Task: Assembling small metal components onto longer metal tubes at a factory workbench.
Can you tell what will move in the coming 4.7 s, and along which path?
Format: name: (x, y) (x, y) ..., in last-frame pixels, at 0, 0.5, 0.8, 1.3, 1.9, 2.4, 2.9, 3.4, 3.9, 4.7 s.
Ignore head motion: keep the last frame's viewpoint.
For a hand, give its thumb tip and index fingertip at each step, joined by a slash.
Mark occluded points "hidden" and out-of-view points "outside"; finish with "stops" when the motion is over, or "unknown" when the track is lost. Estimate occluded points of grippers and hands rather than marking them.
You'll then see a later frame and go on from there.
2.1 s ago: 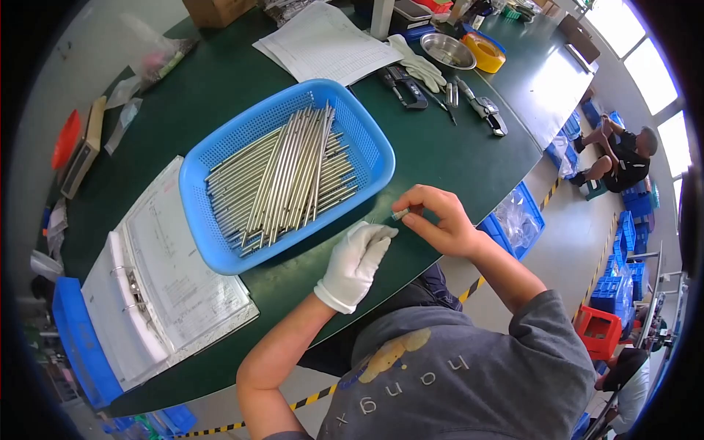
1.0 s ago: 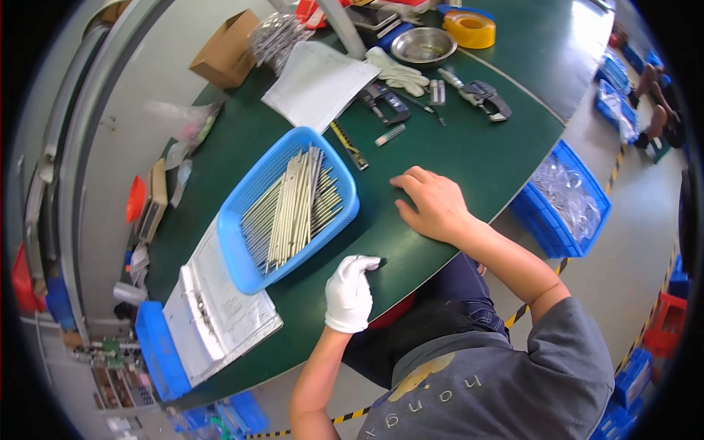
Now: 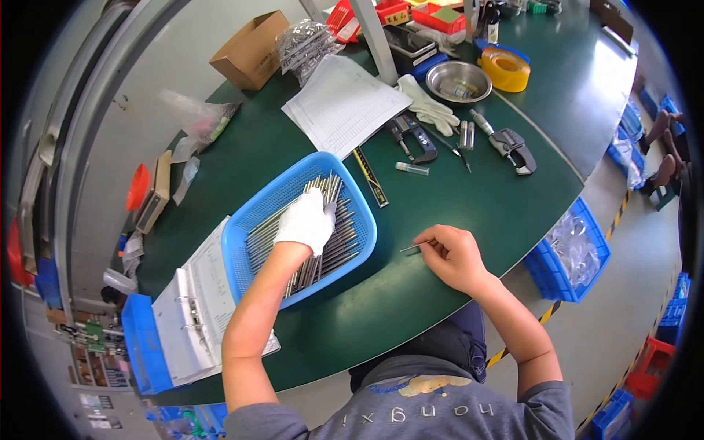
thin short metal pin: (416, 246) (386, 200) (249, 205) (256, 204) (260, 250) (264, 282) (264, 280) (255, 213) (249, 211) (253, 290)
long steel tube: hidden (216, 251) (221, 248) (228, 233) (188, 246) (171, 264) (173, 254) (199, 245) (213, 244) (182, 256)
left hand: (333, 204)/(317, 206) (256, 209)/(276, 207) (263, 224)/(275, 208) (264, 229)/(275, 219) (201, 224)/(211, 203) (187, 234)/(193, 211) (193, 228)/(202, 205) (234, 237)/(255, 238) (242, 242)/(265, 241) (193, 227)/(199, 207)
right hand: (425, 248)/(421, 243) (397, 212)/(396, 210) (264, 200)/(254, 202) (275, 201)/(266, 199) (271, 229)/(266, 230) (282, 275)/(267, 275) (285, 280)/(270, 277) (273, 213)/(266, 206) (279, 212)/(265, 207) (279, 282)/(260, 278)

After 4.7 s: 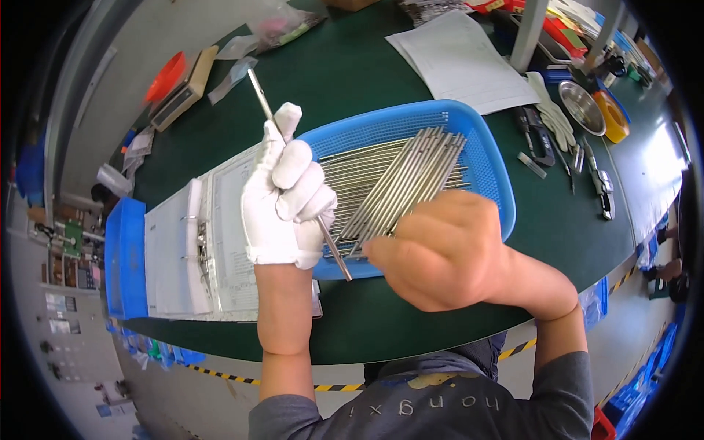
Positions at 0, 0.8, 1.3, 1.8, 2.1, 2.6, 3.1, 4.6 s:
thin short metal pin: (354, 255) (353, 257) (427, 169) (483, 133) (482, 135) (470, 135) (488, 139) (474, 143)
long steel tube: (299, 176) (274, 183) (298, 171) (290, 186) (303, 196) stops
long steel tube: hidden hidden hidden hidden hidden hidden (369, 139) (410, 185)
left hand: (264, 131)/(293, 102) (256, 135)/(280, 108) (331, 122)/(346, 124) (305, 157)/(300, 142) (397, 168)/(385, 170) (401, 162)/(394, 165) (379, 128)/(392, 105) (438, 174)/(433, 134)
right hand: (394, 251)/(383, 242) (379, 254)/(369, 249) (449, 171)/(442, 167) (503, 139)/(497, 126) (506, 138)/(501, 128) (492, 139)/(484, 130) (506, 136)/(511, 160) (479, 149)/(490, 168)

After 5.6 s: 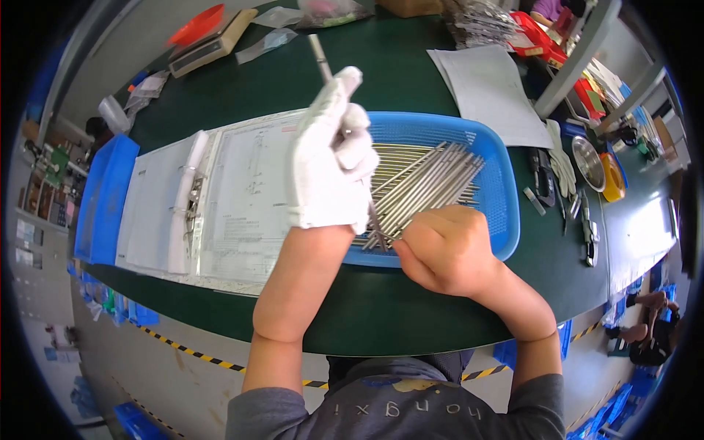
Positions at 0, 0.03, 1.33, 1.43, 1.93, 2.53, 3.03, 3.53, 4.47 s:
thin short metal pin: (391, 240) (391, 238) hidden hidden hidden hidden (400, 222) (398, 229) hidden
long steel tube: (349, 143) (349, 143) (349, 144) (349, 145) (347, 145) (344, 145) (328, 127) (332, 139) (334, 153)
left hand: (323, 87)/(350, 75) (328, 87)/(355, 75) (372, 80)/(386, 79) (373, 81)/(387, 79) (372, 80)/(387, 76) (369, 79)/(385, 75) (363, 77)/(369, 84) (341, 124)/(338, 126) (427, 165)/(421, 166)
right hand: (397, 249)/(424, 251) (397, 249)/(425, 251) (408, 236)/(424, 242) (409, 236)/(425, 243) (407, 235)/(422, 242) (406, 234)/(417, 240) (408, 226)/(417, 241) (406, 234)/(414, 242) (384, 270)/(404, 270)

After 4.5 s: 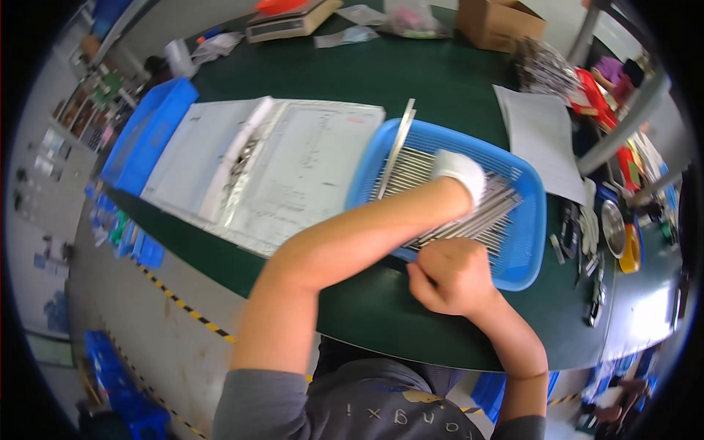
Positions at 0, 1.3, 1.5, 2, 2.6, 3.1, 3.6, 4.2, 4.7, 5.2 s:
thin short metal pin: hidden hidden hidden hidden hidden (529, 193) (521, 198) (557, 204) (481, 207) (464, 222)
long steel tube: hidden hidden (452, 191) (453, 185) (455, 141) (497, 193) (494, 198) (496, 222) (432, 139) (426, 144)
left hand: (470, 188)/(463, 188) (475, 189)/(465, 183) (478, 177)/(467, 178) (478, 171)/(466, 176) (482, 126)/(496, 123) (504, 187)/(522, 163) (502, 194)/(519, 167) (534, 207)/(553, 178) (424, 78)/(442, 67) (418, 78)/(436, 70)
right hand: (413, 268)/(431, 273) (418, 267)/(432, 273) (417, 266)/(432, 271) (410, 269)/(433, 270) (442, 244)/(458, 253) (532, 201)/(539, 219) (518, 201)/(533, 226) (564, 212)/(555, 227) (500, 219)/(496, 201) (488, 232)/(485, 219)

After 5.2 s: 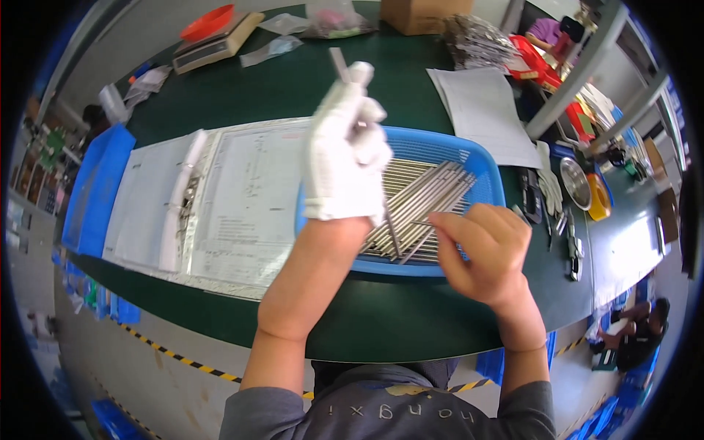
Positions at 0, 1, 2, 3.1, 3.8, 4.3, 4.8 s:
thin short metal pin: (424, 222) hidden (490, 166) (399, 244) (428, 182) (479, 140) (528, 132)
long steel tube: (370, 152) (429, 139) (601, 213) (441, 158) (372, 155) (348, 175) (360, 167)
left hand: (350, 84)/(369, 71) (342, 79)/(367, 65) (448, 157)/(479, 177) (322, 68)/(352, 58) (300, 80)/(331, 84) (331, 135)/(314, 135) (384, 183)/(378, 175)
right hand: (450, 227)/(445, 215) (412, 255)/(403, 239) (504, 185)/(513, 174) (422, 253)/(423, 243) (435, 190)/(432, 184) (492, 154)/(488, 156) (540, 141)/(533, 160)

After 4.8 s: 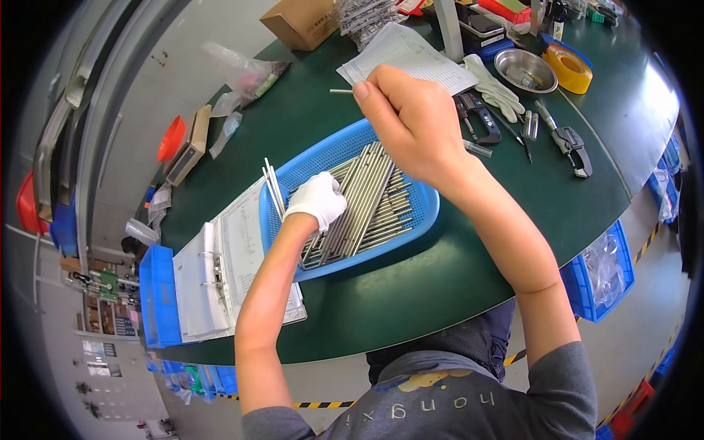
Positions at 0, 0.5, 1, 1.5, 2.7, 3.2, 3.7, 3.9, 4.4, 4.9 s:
thin short metal pin: (344, 91) (320, 149) (335, 155) (333, 156) (346, 148) (339, 155) (335, 158) (334, 158) (318, 241) (316, 259)
long steel tube: hidden (308, 175) (324, 186) (327, 190) (334, 186) (329, 187) (324, 190) (323, 191) (244, 204) (259, 202)
left hand: (335, 194)/(332, 189) (309, 164)/(318, 164) (318, 176)/(337, 170) (320, 181)/(342, 174) (331, 177)/(347, 165) (335, 177)/(335, 160) (337, 184)/(327, 163) (335, 186)/(325, 166) (208, 180)/(214, 161) (227, 172)/(232, 155)
right hand: (360, 88)/(380, 105) (334, 151)/(362, 156) (348, 157)/(372, 167) (350, 157)/(364, 168) (355, 155)/(361, 159) (349, 163)/(363, 170) (349, 164)/(362, 172) (345, 164)/(364, 176) (323, 240)/(348, 242) (322, 261)/(347, 261)

